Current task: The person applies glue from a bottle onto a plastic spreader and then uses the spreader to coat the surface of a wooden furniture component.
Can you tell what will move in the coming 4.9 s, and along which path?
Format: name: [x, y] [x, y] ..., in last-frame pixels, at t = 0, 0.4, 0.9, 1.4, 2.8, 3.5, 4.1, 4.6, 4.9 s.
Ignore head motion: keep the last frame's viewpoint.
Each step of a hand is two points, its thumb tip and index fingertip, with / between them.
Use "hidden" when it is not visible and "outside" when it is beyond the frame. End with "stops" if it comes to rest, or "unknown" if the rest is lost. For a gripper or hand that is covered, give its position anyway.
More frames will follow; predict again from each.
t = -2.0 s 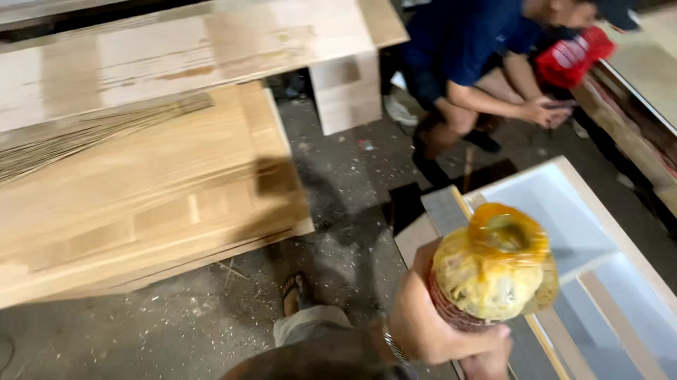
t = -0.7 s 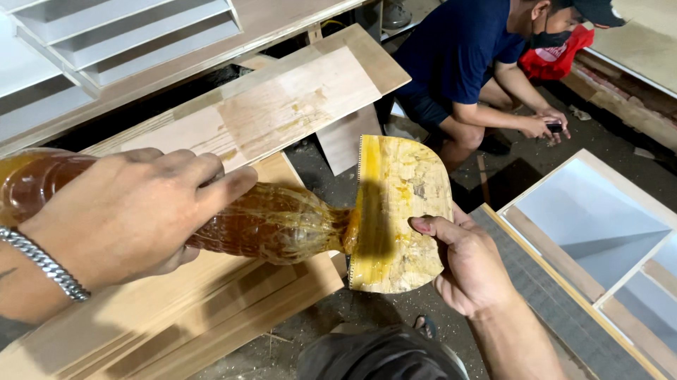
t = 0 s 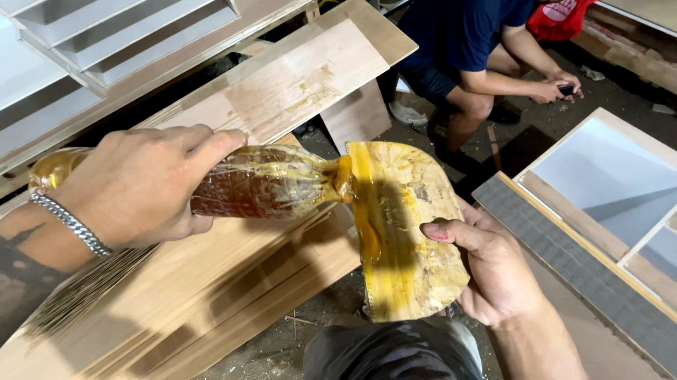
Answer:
plastic bottle of amber glue: [201, 183] [252, 195] [281, 191] [214, 169] hidden hidden hidden hidden hidden
yellow notched plastic glue spreader: [407, 230] [423, 261] [378, 267] [525, 220] [541, 265] [534, 261] [535, 265] [543, 240] [530, 215]
left hand: [217, 225]/[237, 143] [269, 234]/[253, 176] [303, 226]/[262, 181] [217, 192]/[233, 196] [514, 215]/[519, 206] [520, 204]/[522, 202] [521, 207]/[519, 207] [520, 207]/[520, 207] [503, 197]/[509, 192]
right hand: [427, 231]/[411, 193] [448, 260]/[421, 216] [409, 282]/[360, 212] [540, 247]/[516, 221] [533, 270]/[536, 275] [527, 267]/[527, 268] [529, 272]/[528, 271] [537, 245]/[538, 242] [528, 225]/[529, 220]

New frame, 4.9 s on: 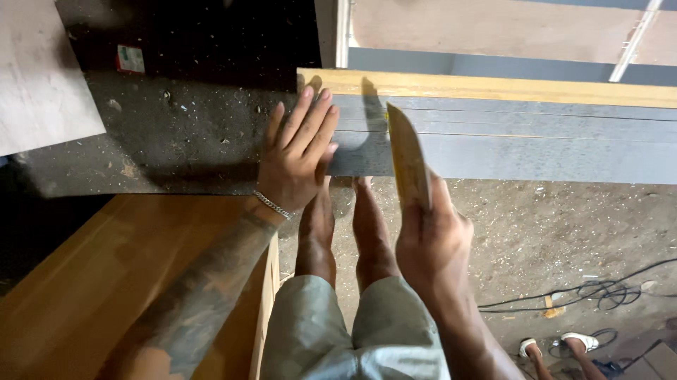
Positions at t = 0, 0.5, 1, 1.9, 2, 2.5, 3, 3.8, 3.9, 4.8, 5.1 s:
yellow notched plastic glue spreader: [408, 158] [405, 144] [354, 132] [373, 183] [386, 170] [398, 148] [330, 116] [490, 210] [498, 210] [437, 142] [438, 141]
left hand: [339, 145]/[341, 108] [331, 142]/[333, 104] [300, 153]/[292, 110] [228, 208]/[212, 191] [235, 206]/[220, 190] [257, 209]/[244, 194] [261, 224]/[248, 210] [281, 232]/[276, 218] [315, 236]/[313, 221] [407, 226]/[401, 220] [407, 217]/[402, 215]
right hand: [418, 202]/[414, 180] [404, 191]/[409, 148] [349, 178]/[352, 133] [373, 226]/[372, 208] [392, 217]/[389, 184] [391, 191]/[401, 156] [319, 172]/[327, 124] [475, 254]/[464, 237] [486, 247]/[476, 205] [429, 172]/[410, 120] [427, 163]/[411, 122]

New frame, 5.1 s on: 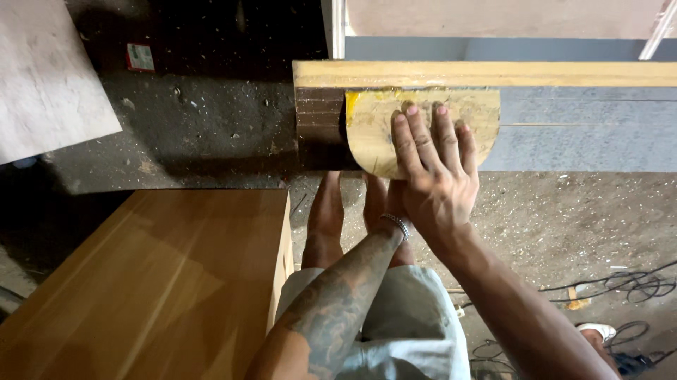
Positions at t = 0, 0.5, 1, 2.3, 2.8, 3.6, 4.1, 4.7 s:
yellow notched plastic glue spreader: [423, 132] [424, 127] [418, 130] [422, 146] [417, 179] [464, 198] [447, 126] [448, 121]
left hand: [406, 210]/[401, 207] [413, 191]/[410, 192] [312, 128]/[317, 110] [319, 96]/[330, 95] [318, 104]/[328, 94] [319, 127]/[325, 93] stops
right hand: [413, 155]/[393, 112] [412, 155]/[399, 109] [402, 145]/[395, 113] [419, 162]/[400, 129] [417, 194]/[397, 168] [471, 232]/[448, 183] [437, 142]/[427, 110] [440, 145]/[425, 102]

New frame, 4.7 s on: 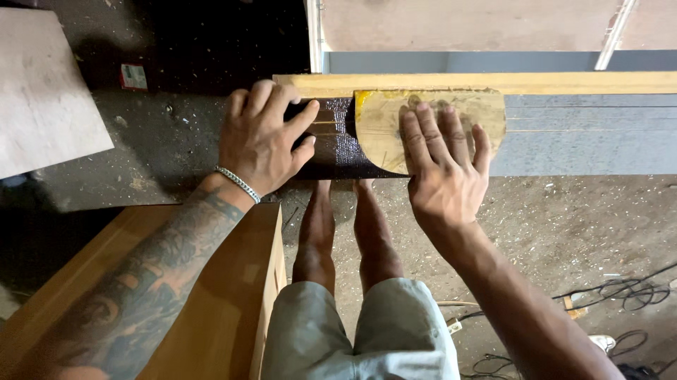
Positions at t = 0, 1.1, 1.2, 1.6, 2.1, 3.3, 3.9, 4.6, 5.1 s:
yellow notched plastic glue spreader: [429, 130] [442, 232] [489, 198] [481, 210] [428, 260] outside outside outside outside
left hand: [309, 137]/[315, 107] [307, 138]/[308, 93] [305, 135]/[301, 94] [272, 166]/[245, 129] outside/[296, 368] outside unknown
right hand: [424, 153]/[407, 112] [452, 254]/[431, 215] [485, 227]/[473, 186] [507, 248]/[481, 203] [481, 293]/[453, 254] outside unknown

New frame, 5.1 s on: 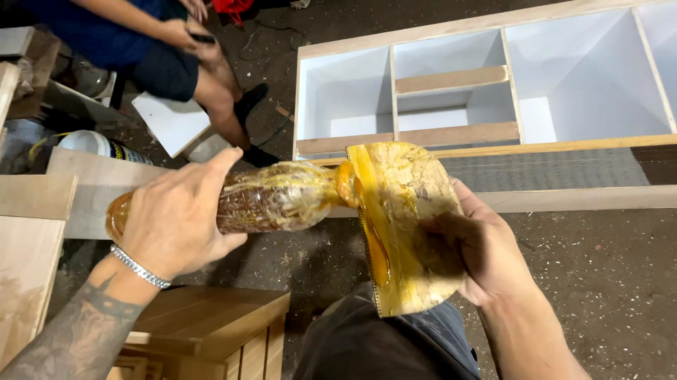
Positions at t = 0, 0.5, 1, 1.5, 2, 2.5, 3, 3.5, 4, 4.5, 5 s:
plastic bottle of amber glue: [233, 203] [262, 172] [261, 130] [233, 122] [286, 111] stops
yellow notched plastic glue spreader: [406, 227] [417, 217] [351, 175] [351, 187] [380, 238] [354, 188] [359, 183] [363, 185] [361, 190] [353, 181] [355, 194]
left hand: [242, 239]/[236, 152] [266, 213]/[249, 137] [292, 177]/[269, 134] [273, 155]/[254, 143] [316, 140]/[293, 118] [309, 154]/[288, 127] [332, 222]/[337, 227] [335, 216]/[341, 218] [337, 215]/[343, 216] [337, 216]/[343, 220] [306, 179]/[335, 204]
right hand: [425, 228]/[419, 180] [433, 213]/[428, 170] [368, 175]/[367, 144] [354, 187]/[352, 173] [381, 236]/[392, 227] [360, 198]/[353, 188] [362, 199]/[348, 176] [365, 205]/[350, 179] [365, 210]/[350, 182] [354, 192]/[344, 175] [356, 208]/[345, 190]

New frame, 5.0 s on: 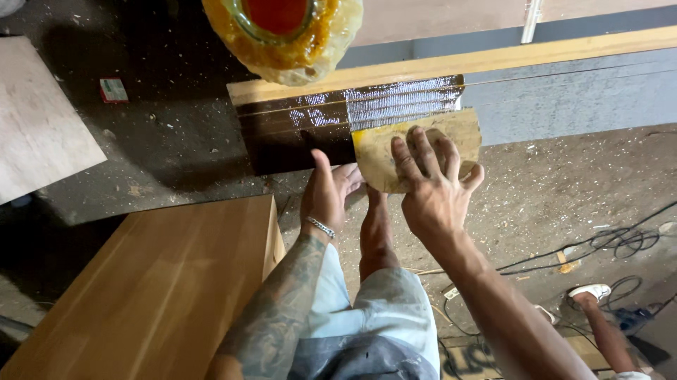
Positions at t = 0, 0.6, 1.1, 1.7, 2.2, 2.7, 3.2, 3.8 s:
yellow notched plastic glue spreader: [417, 149] [420, 185] [484, 134] [479, 110] [480, 109] [475, 154] [487, 182] [433, 113]
left hand: [319, 145]/[369, 159] [289, 151]/[350, 153] [352, 154]/[376, 163] [343, 153]/[382, 146] [342, 143]/[371, 152] [331, 154]/[371, 138] [329, 146]/[359, 163] [306, 152]/[360, 157]
right hand: [422, 180]/[394, 140] [416, 221]/[399, 183] [481, 173]/[474, 120] [474, 146]/[464, 100] [482, 135]/[467, 96] [485, 186]/[458, 139] [492, 216]/[473, 171] [436, 139]/[418, 98]

